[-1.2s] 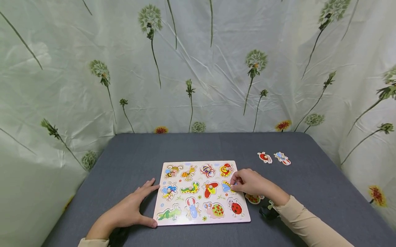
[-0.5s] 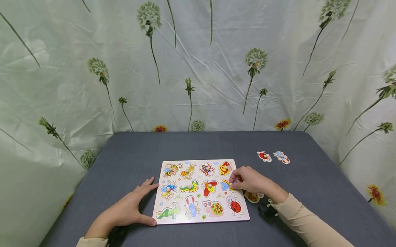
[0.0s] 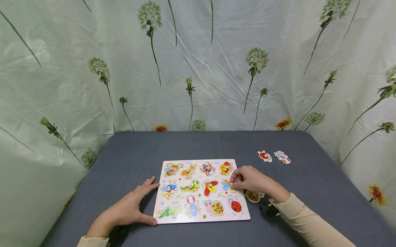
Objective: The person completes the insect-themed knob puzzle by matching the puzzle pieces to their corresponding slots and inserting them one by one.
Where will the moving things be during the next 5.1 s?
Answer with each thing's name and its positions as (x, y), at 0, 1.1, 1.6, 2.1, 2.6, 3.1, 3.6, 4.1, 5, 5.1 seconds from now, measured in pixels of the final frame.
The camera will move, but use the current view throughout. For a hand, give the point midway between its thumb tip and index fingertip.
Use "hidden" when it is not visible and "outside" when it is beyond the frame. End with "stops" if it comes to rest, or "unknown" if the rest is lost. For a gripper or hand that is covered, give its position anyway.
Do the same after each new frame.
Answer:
green grasshopper puzzle piece: hidden (276, 205) (276, 205) (275, 206) (275, 206) (281, 202) (280, 202) (280, 201) (273, 193) (270, 191)
right hand: (230, 187) (260, 187) (271, 200) (274, 206) (278, 207) (280, 205) (279, 204) (281, 204) (273, 195) (270, 193)

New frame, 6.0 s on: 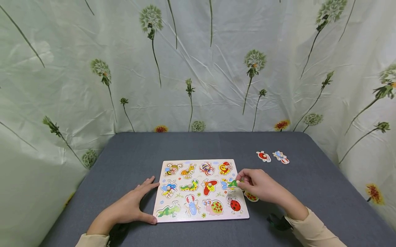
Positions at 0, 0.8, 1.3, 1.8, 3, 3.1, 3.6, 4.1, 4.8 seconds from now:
green grasshopper puzzle piece: (235, 184) (210, 184) (200, 188) (189, 194) (167, 209) stops
right hand: (235, 185) (211, 185) (201, 189) (190, 195) (168, 211) stops

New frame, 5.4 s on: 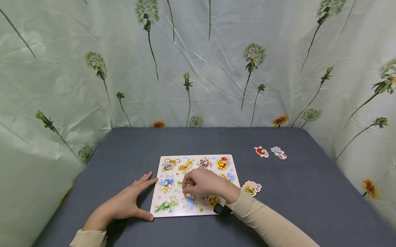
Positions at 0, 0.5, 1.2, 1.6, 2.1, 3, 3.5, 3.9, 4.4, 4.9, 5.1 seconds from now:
right hand: (183, 193) (214, 165) (255, 145) (269, 143) (282, 148) (282, 153) (280, 155) (284, 156) stops

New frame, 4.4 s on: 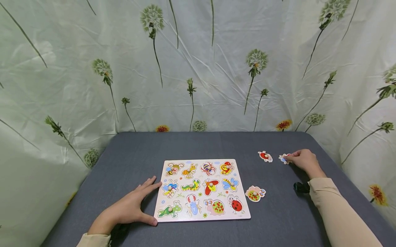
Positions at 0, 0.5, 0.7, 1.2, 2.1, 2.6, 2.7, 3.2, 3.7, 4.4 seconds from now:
blue and red stag beetle puzzle piece: (285, 158) (287, 160) (286, 159) (285, 160) (283, 159) (269, 154) (265, 154) (250, 155) (236, 160) (222, 172)
right hand: (289, 161) (289, 162) (289, 160) (286, 160) (285, 160) (269, 154) (266, 154) (250, 156) (236, 161) (221, 172)

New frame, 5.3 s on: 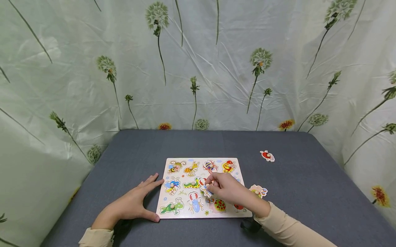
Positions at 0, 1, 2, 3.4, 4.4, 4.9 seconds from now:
blue and red stag beetle puzzle piece: (206, 188) (195, 203) stops
right hand: (204, 188) (194, 204) (192, 205) (192, 206) (223, 188) (236, 190)

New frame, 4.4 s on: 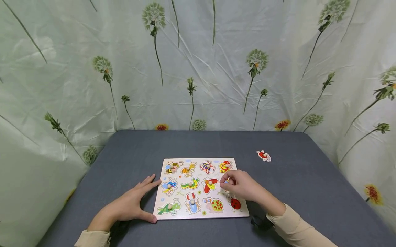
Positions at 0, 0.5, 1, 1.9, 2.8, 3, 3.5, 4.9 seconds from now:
right hand: (220, 188) (233, 190) (244, 190) (251, 194) (254, 194) (255, 193) stops

